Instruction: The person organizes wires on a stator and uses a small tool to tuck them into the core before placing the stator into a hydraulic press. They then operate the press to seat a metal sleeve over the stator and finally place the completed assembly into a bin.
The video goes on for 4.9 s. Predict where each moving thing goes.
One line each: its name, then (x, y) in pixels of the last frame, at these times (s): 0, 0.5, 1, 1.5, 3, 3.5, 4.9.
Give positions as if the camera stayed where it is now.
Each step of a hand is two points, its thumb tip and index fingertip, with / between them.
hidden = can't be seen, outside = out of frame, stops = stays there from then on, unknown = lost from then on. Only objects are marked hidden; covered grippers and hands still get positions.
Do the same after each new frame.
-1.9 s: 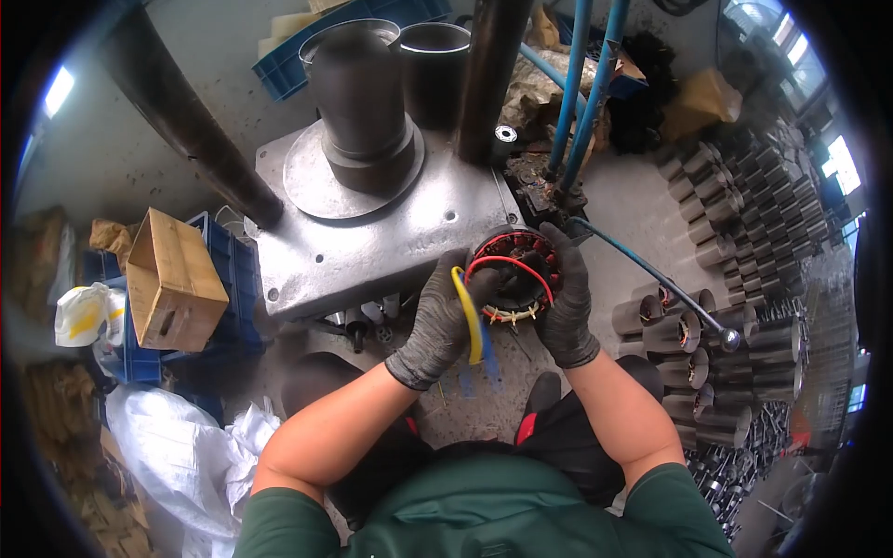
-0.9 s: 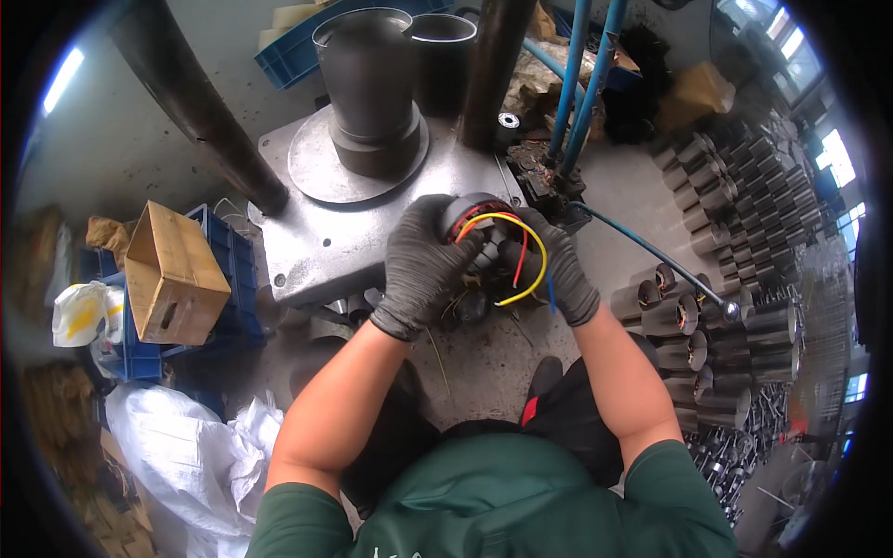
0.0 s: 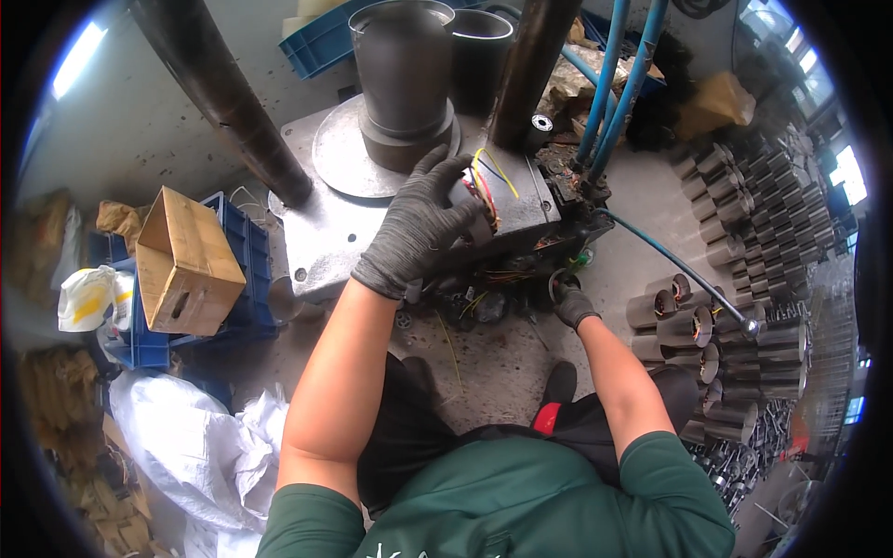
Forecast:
wooden-handled screwdriver: (555, 285) (553, 275) (556, 245) (507, 272) (507, 273) (502, 272) (505, 264)
left hand: (460, 204)/(451, 161) (455, 206)/(440, 153) (464, 234)/(453, 168) (471, 230)/(447, 171) (465, 232)/(444, 188) stops
right hand: (544, 297)/(548, 279) (582, 288)/(579, 266) (561, 274)/(581, 235) (500, 298)/(507, 260) stops

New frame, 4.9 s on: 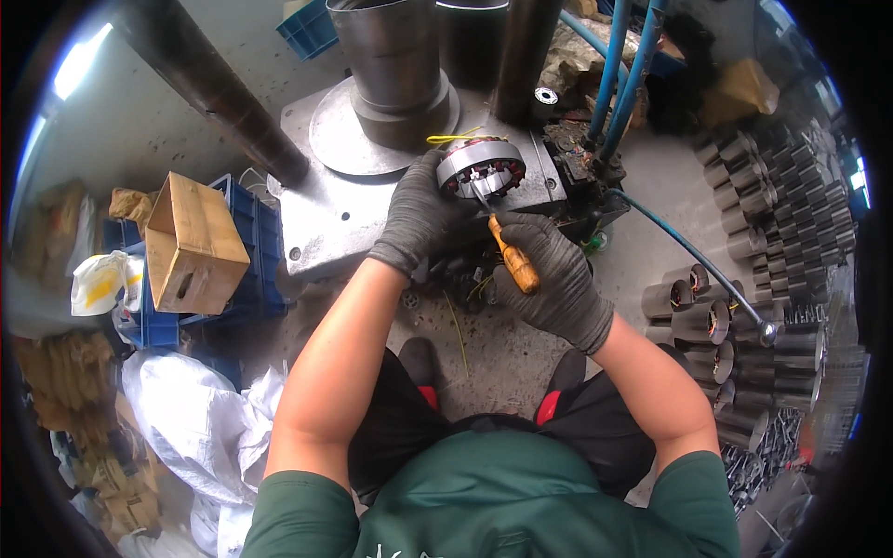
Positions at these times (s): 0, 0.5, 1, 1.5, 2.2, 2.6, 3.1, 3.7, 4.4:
stator with colored wires: (480, 167) (480, 165) (482, 168) (483, 169) (491, 171) (492, 170) (492, 171) (466, 184) (492, 177)
wooden-handled screwdriver: (507, 247) (511, 236) (530, 242) (540, 231) (515, 260) (516, 249) (508, 255) (503, 264) (517, 267)
left hand: (474, 206)/(455, 165) (469, 206)/(455, 160) (464, 204)/(455, 156) (465, 203)/(461, 154) (486, 209)/(466, 140) (485, 208)/(467, 145) (467, 190)/(468, 132) (466, 223)/(446, 180) (490, 220)/(464, 175)
right hand: (500, 279)/(507, 238) (509, 267)/(515, 228) (535, 268)/(533, 228) (545, 260)/(544, 219) (513, 278)/(515, 239) (513, 274)/(516, 237) (508, 270)/(505, 229) (505, 288)/(503, 250) (523, 287)/(513, 248)

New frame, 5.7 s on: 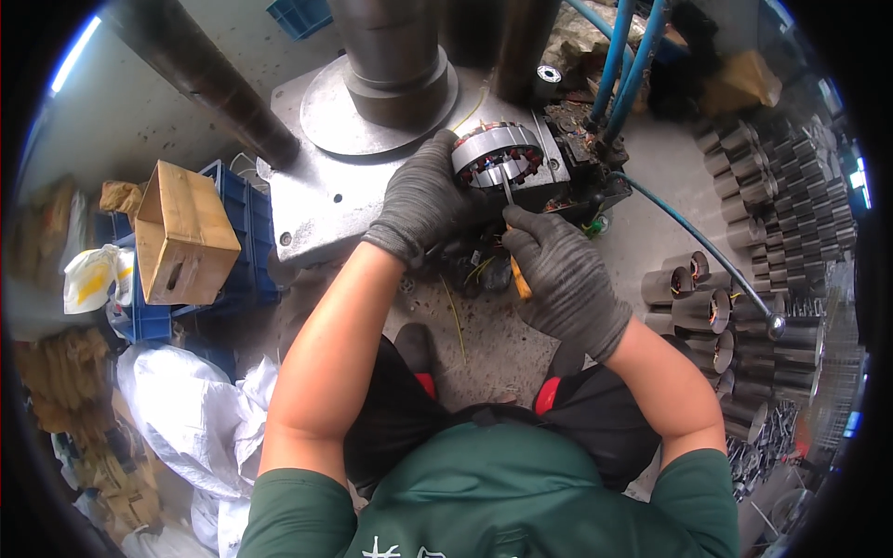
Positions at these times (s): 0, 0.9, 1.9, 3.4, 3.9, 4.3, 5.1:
stator with colored wires: (497, 155) (459, 165) (488, 158) (488, 157) (513, 153) (558, 184) (548, 194)
wooden-handled screwdriver: (515, 251) (498, 265) (515, 247) (578, 259) hidden hidden hidden
left hand: (489, 199)/(463, 156) (455, 201)/(435, 145) (481, 202)/(453, 154) (475, 202)/(507, 169) (520, 197)/(504, 156) (555, 248)/(572, 186) (547, 231)/(547, 216)
right hand: (530, 276)/(513, 237) (504, 296)/(496, 250) (518, 266)/(513, 221) (567, 219)/(567, 204) (613, 213)/(589, 169) (616, 196)/(563, 179) (582, 213)/(550, 174)

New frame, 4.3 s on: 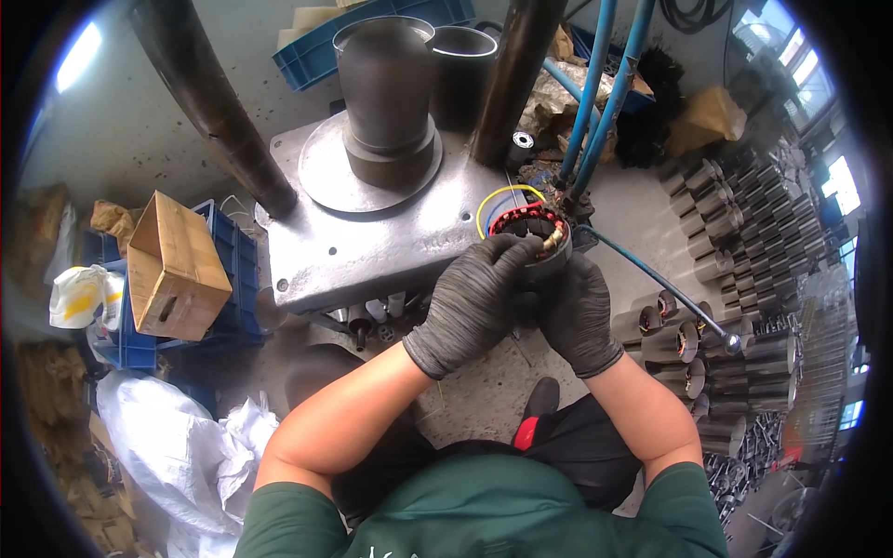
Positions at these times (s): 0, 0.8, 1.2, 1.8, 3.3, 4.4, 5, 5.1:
stator with colored wires: (529, 240) (520, 249) (532, 252) (551, 251) (528, 268) (518, 261) (530, 243) (535, 241)
left hand: (527, 295)/(541, 241) (520, 281)/(520, 268) (513, 266)/(488, 222) (523, 285)/(519, 244) (521, 261)/(509, 237) (502, 248)/(481, 206) (532, 295)/(524, 216) (521, 284)/(516, 214)
right hand: (580, 248)/(533, 235) (550, 264)/(522, 231) (566, 284)/(553, 220) (588, 269)/(564, 221) (558, 295)/(554, 236) (512, 297)/(537, 233) (543, 262)/(547, 225) (550, 261)/(550, 223)

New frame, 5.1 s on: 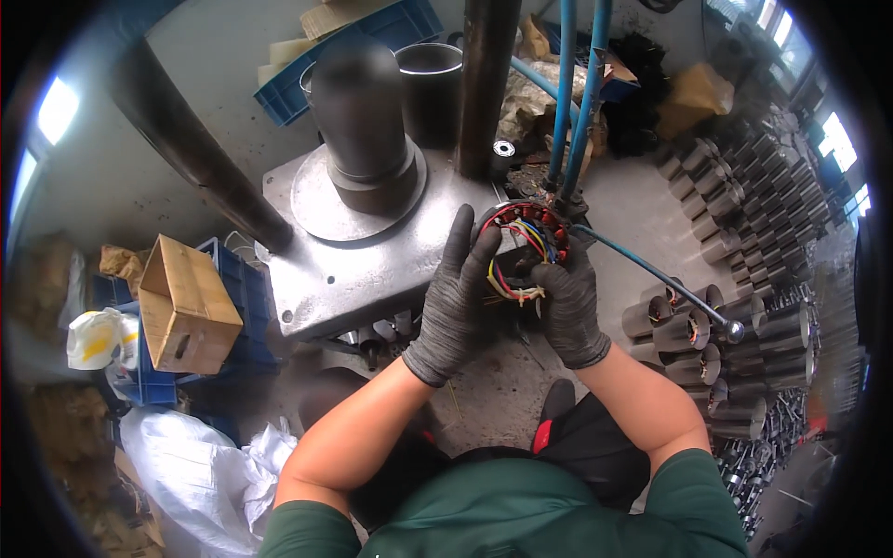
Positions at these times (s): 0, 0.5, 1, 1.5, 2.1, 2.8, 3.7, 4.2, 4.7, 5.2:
stator with colored wires: (522, 250) (516, 253) (506, 256) (485, 248) (444, 220) (407, 234) (480, 274) (484, 271) stops
thin metal rod tool: hidden hidden hidden hidden (508, 195) (565, 215) (607, 289) (596, 294) (610, 281) (611, 287)
left hand: (515, 293)/(496, 227) (516, 299)/(470, 220) (503, 284)/(486, 223) (478, 275)/(446, 205) (445, 264)/(433, 238) (339, 236)/(438, 218) (406, 243)/(493, 243) (429, 245)/(477, 245) (421, 244)/(486, 246) (425, 245)/(489, 242)
right hand: (539, 268)/(536, 229) (535, 270)/(531, 230) (525, 276)/(534, 230) (557, 212)/(546, 198) (512, 219)/(515, 211) (593, 223)/(571, 216) (582, 295)/(577, 284) (569, 282)/(559, 267) (580, 265)/(567, 266) (579, 266)/(572, 260)

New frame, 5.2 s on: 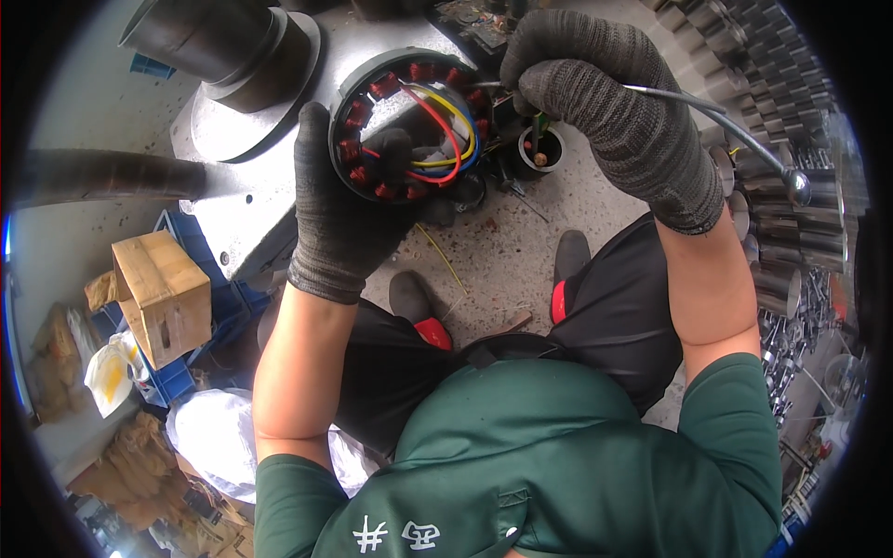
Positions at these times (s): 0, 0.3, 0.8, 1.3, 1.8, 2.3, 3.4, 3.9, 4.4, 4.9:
stator with colored wires: (412, 127) (419, 128) (419, 132) (381, 120) (320, 87) (213, 16) outside outside outside outside
thin metal rod tool: (597, 86) (588, 99) (581, 71) (581, 4) (426, 28) hidden (434, 37) (434, 37) hidden hidden
left hand: (306, 116)/(401, 81) (312, 104)/(407, 93) (315, 103)/(420, 92) (281, 119)/(373, 83) (348, 115)/(338, 104) (285, 45)/(213, 30) (187, 4)/(162, 14) (196, 4)/(161, 9) (142, 67)/(109, 64) (359, 387)/(369, 388)
right hand: (535, 71)/(523, 68) (518, 90)/(502, 84) (529, 75)/(507, 80) (531, 16)/(528, 9) (433, 55)/(428, 40) (419, 100)/(423, 47) (427, 109)/(435, 75) (439, 126)/(437, 86) (495, 157)/(478, 140) (580, 179)/(569, 170)

